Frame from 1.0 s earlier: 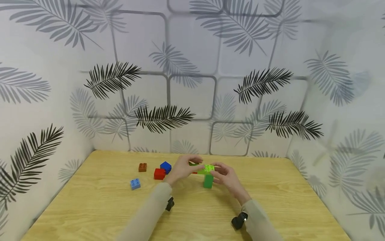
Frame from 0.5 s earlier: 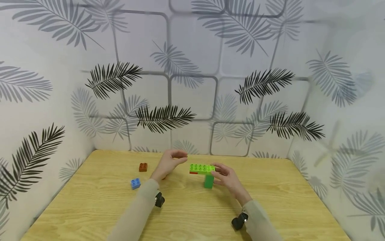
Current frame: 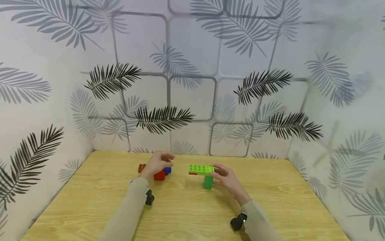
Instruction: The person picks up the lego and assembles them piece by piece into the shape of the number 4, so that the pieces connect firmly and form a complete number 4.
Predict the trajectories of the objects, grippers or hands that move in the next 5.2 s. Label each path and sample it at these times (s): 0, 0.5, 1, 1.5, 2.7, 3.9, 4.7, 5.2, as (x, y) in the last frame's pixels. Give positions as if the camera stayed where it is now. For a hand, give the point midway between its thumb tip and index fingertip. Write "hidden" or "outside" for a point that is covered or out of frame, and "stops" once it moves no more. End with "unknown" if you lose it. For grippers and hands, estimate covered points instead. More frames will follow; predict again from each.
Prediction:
dark blue lego brick: (168, 171) (166, 168) (169, 170) (172, 162) (186, 157) (209, 164) stops
left hand: (177, 157) (173, 164) (173, 166) (176, 159) (189, 154) (209, 159) stops

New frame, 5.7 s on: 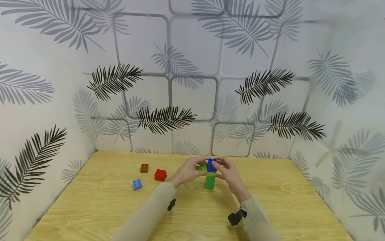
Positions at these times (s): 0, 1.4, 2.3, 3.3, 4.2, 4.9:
red lego brick: (160, 175) (160, 175) (165, 172) (182, 158) (195, 165) (195, 166)
left hand: (210, 162) (171, 169) (170, 165) (186, 153) (199, 159) (198, 163)

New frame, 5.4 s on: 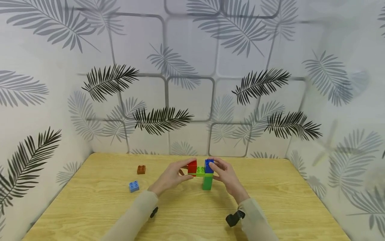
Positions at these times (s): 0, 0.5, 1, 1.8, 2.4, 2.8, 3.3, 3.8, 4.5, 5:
brown lego brick: (141, 169) (141, 169) (141, 169) (141, 169) (142, 169) (143, 170) (147, 169) (155, 165) (167, 154) (176, 153)
left hand: (196, 164) (188, 162) (174, 163) (154, 160) (149, 163) (149, 166) (152, 164) (159, 158) (170, 149) (179, 149)

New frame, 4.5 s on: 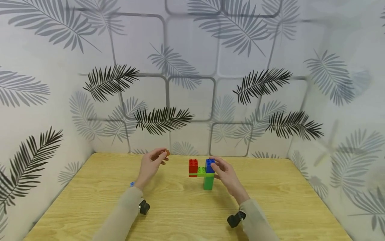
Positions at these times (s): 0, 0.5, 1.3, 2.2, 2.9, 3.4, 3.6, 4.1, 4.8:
brown lego brick: (167, 153) (176, 152) (199, 155) (210, 160) stops
left hand: (170, 149) (179, 148) (202, 152) (211, 157) (211, 157) (212, 156) (212, 157) (203, 152) (186, 151)

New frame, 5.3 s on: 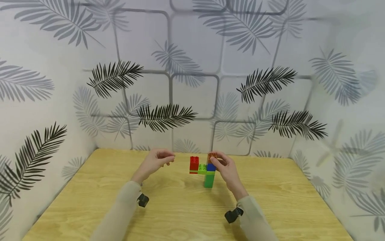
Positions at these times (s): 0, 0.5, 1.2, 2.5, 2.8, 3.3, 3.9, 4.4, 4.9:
light blue lego brick: (137, 182) (137, 182) (137, 182) (143, 175) (148, 171) (159, 162) (170, 155) (183, 156) (194, 157)
left hand: (177, 154) (165, 156) (150, 166) (151, 171) (156, 166) (165, 157) (173, 151) (185, 152) (197, 154)

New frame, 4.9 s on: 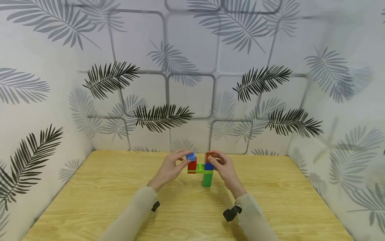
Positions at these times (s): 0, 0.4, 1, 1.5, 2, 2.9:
green lego base with lime plate: (205, 173) (205, 174) (205, 174) (203, 175) (198, 178) (197, 180)
dark blue lego brick: (209, 166) (209, 166) (209, 166) (206, 165) (201, 162) (197, 165)
red lego brick: (192, 165) (192, 165) (192, 165) (190, 166) (184, 162) (182, 166)
brown lego brick: (209, 157) (209, 156) (209, 157) (206, 156) (200, 154) (197, 160)
light blue lego brick: (191, 157) (193, 158) (193, 159) (190, 158) (184, 153) (183, 160)
left hand: (194, 154) (196, 156) (196, 157) (192, 155) (186, 151) (183, 160)
right hand: (209, 151) (208, 151) (209, 151) (206, 154) (203, 157) (200, 162)

